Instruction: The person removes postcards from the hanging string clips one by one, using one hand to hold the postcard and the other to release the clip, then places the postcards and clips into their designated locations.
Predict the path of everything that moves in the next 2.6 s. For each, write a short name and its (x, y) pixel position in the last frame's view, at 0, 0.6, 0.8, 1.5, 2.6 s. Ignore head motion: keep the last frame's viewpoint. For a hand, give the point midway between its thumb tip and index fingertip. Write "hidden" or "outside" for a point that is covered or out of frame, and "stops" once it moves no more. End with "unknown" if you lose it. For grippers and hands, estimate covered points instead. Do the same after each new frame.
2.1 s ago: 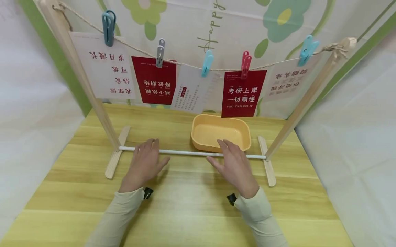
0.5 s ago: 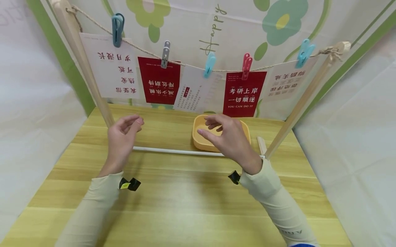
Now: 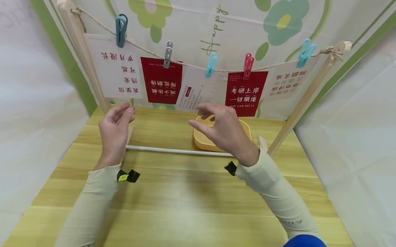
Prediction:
left hand: (129, 106) (124, 99) (121, 99) (114, 98) (114, 98)
right hand: (192, 118) (173, 104) (168, 97) (140, 68) (124, 29)

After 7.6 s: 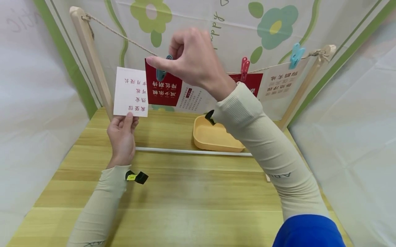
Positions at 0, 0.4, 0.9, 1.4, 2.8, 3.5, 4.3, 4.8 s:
white postcard with red characters: (131, 92) (132, 94) (133, 96) (135, 98) (142, 110) (144, 115) (149, 121) (150, 123)
dark teal clothespin: (163, 69) (173, 79) (181, 89) (191, 98) (210, 129) (210, 133) (214, 132) (215, 133)
left hand: (128, 111) (129, 112) (130, 114) (132, 115) (139, 122) (141, 125) (146, 127) (146, 128)
right hand: (161, 61) (171, 74) (180, 86) (189, 95) (209, 129) (208, 135) (212, 131) (212, 132)

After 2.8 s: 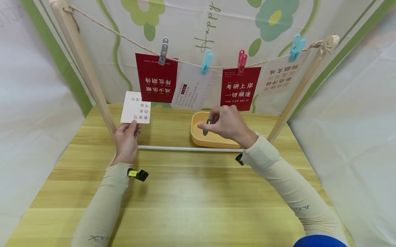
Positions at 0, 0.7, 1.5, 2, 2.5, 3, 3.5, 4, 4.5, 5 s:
white postcard with red characters: (136, 108) (139, 112) (145, 118) (145, 121) (146, 122) (148, 125) stops
dark teal clothespin: (207, 127) (208, 131) (212, 129) (212, 130) (211, 130) (209, 131) (206, 136) stops
left hand: (134, 120) (136, 123) (141, 125) (142, 126) (143, 127) (144, 126) (148, 124) (150, 124) (151, 123) (153, 121)

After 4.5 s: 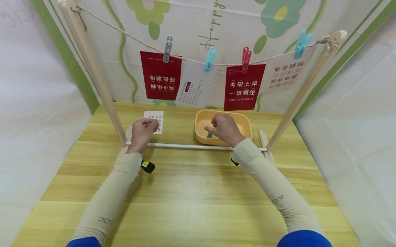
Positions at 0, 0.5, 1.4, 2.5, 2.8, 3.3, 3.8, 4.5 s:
left hand: (156, 121) (158, 119) (161, 116) (153, 102) (150, 96) (149, 95) (139, 94) (135, 97)
right hand: (209, 127) (207, 128) (202, 129) (199, 123) (198, 118) (196, 112) (194, 106) (190, 89)

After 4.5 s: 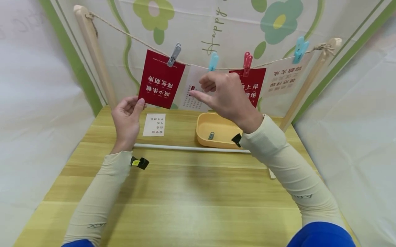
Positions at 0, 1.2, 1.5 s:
right hand: (195, 91) (183, 55) (180, 51)

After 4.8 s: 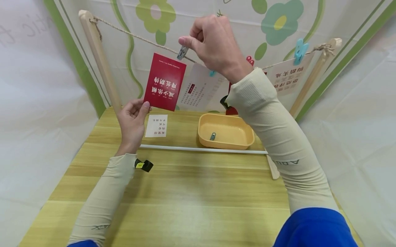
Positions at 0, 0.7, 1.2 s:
right hand: (184, 41) (186, 41) (182, 51)

